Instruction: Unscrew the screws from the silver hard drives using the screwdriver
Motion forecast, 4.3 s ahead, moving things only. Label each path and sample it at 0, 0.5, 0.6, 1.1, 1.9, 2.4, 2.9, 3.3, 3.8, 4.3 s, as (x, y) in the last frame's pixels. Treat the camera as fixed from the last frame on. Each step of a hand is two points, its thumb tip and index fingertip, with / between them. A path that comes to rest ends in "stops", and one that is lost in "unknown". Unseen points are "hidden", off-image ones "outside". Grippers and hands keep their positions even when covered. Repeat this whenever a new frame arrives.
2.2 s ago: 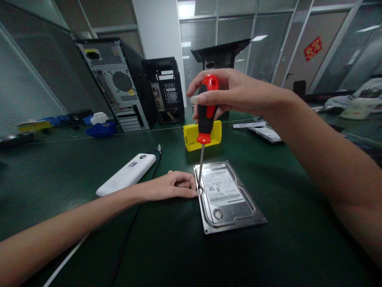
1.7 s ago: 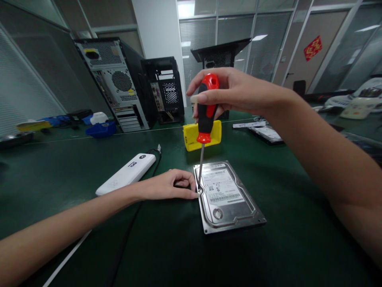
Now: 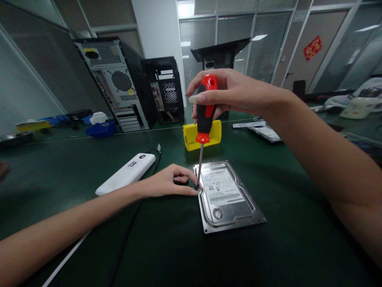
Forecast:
red and black screwdriver: (204, 124) (204, 123) (206, 122) (203, 124) (202, 123) (200, 124) (198, 125) (197, 125) (191, 125) (188, 128)
right hand: (193, 102)/(190, 99) (194, 99)/(190, 98) (194, 99)/(191, 98) (191, 101)/(186, 96) (193, 99)/(182, 90) (193, 98)/(180, 89) (189, 102)/(179, 88) (185, 96)/(180, 91) (180, 80)/(175, 78) (176, 95)/(169, 80)

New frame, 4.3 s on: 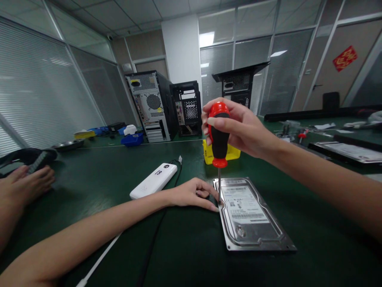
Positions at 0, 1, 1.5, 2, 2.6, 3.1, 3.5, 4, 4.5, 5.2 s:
red and black screwdriver: (220, 148) (219, 147) (225, 146) (221, 147) (228, 147) (226, 147) (227, 146) (223, 145) stops
left hand: (218, 212)/(222, 203) (220, 202)/(224, 203) (219, 205)/(223, 202) (219, 205)/(222, 203) (218, 197)/(223, 196) (219, 194)/(225, 194) (219, 194)/(224, 196) (218, 202)/(223, 204) stops
right hand: (213, 124)/(207, 112) (219, 106)/(203, 111) (215, 116)/(215, 114) (218, 108)/(209, 116) (214, 118)/(219, 116) (217, 118)/(212, 117) (215, 106)/(215, 109) (216, 101)/(215, 108) (211, 110)/(215, 105) (217, 105)/(218, 113)

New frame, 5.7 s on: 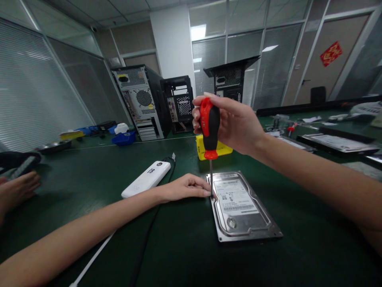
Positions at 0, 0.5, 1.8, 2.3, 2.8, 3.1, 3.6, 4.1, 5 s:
red and black screwdriver: (210, 141) (215, 141) (208, 145) (214, 141) (222, 144) (217, 143) (215, 143) (205, 143) (212, 142)
left hand: (211, 196)/(217, 198) (211, 196)/(216, 198) (210, 196)/(215, 199) (211, 196)/(217, 199) (212, 197)/(215, 200) (211, 199)/(216, 198) (208, 207)/(216, 200) (209, 207)/(215, 198) (210, 204)/(212, 198)
right hand: (207, 95)/(195, 105) (201, 113)/(205, 110) (209, 117)/(190, 107) (208, 110)/(196, 99) (219, 112)/(203, 103) (201, 109)/(203, 116) (201, 117)/(201, 114) (202, 110)/(186, 108) (202, 111)/(195, 103)

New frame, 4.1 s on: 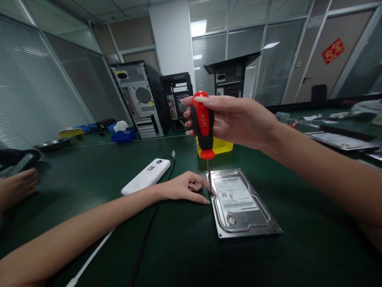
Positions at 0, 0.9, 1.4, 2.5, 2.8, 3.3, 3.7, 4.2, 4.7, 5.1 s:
red and black screwdriver: (205, 139) (212, 137) (209, 139) (212, 138) (217, 140) (215, 138) (221, 138) (217, 139) (217, 138) (215, 137)
right hand: (203, 104)/(186, 102) (202, 106)/(195, 97) (203, 103)/(187, 98) (201, 122)/(194, 103) (200, 113)/(206, 112) (210, 103)/(200, 102) (209, 107)/(197, 93) (214, 107)/(205, 111) (207, 107)/(204, 106) (201, 102)/(202, 110)

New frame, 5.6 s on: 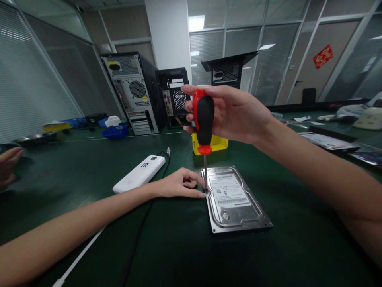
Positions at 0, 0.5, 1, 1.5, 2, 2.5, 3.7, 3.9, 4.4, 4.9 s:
right hand: (202, 87)/(187, 90) (200, 85)/(184, 97) (198, 96)/(193, 101) (195, 97)/(196, 106) (199, 90)/(194, 96) (206, 91)/(186, 85) (203, 87)/(190, 92) (202, 85)/(192, 96) (196, 94)/(191, 104) (204, 90)/(188, 85)

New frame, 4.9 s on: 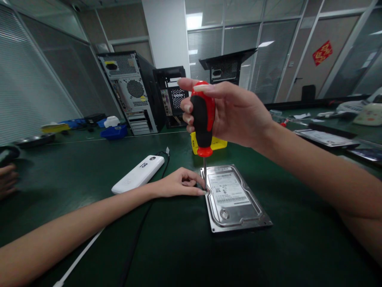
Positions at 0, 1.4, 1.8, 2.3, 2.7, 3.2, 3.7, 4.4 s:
right hand: (199, 88)/(183, 83) (202, 82)/(184, 80) (197, 94)/(192, 98) (200, 74)/(188, 91) (197, 91)/(186, 95) (192, 103)/(188, 88) (201, 107)/(205, 90) (189, 90)/(175, 92)

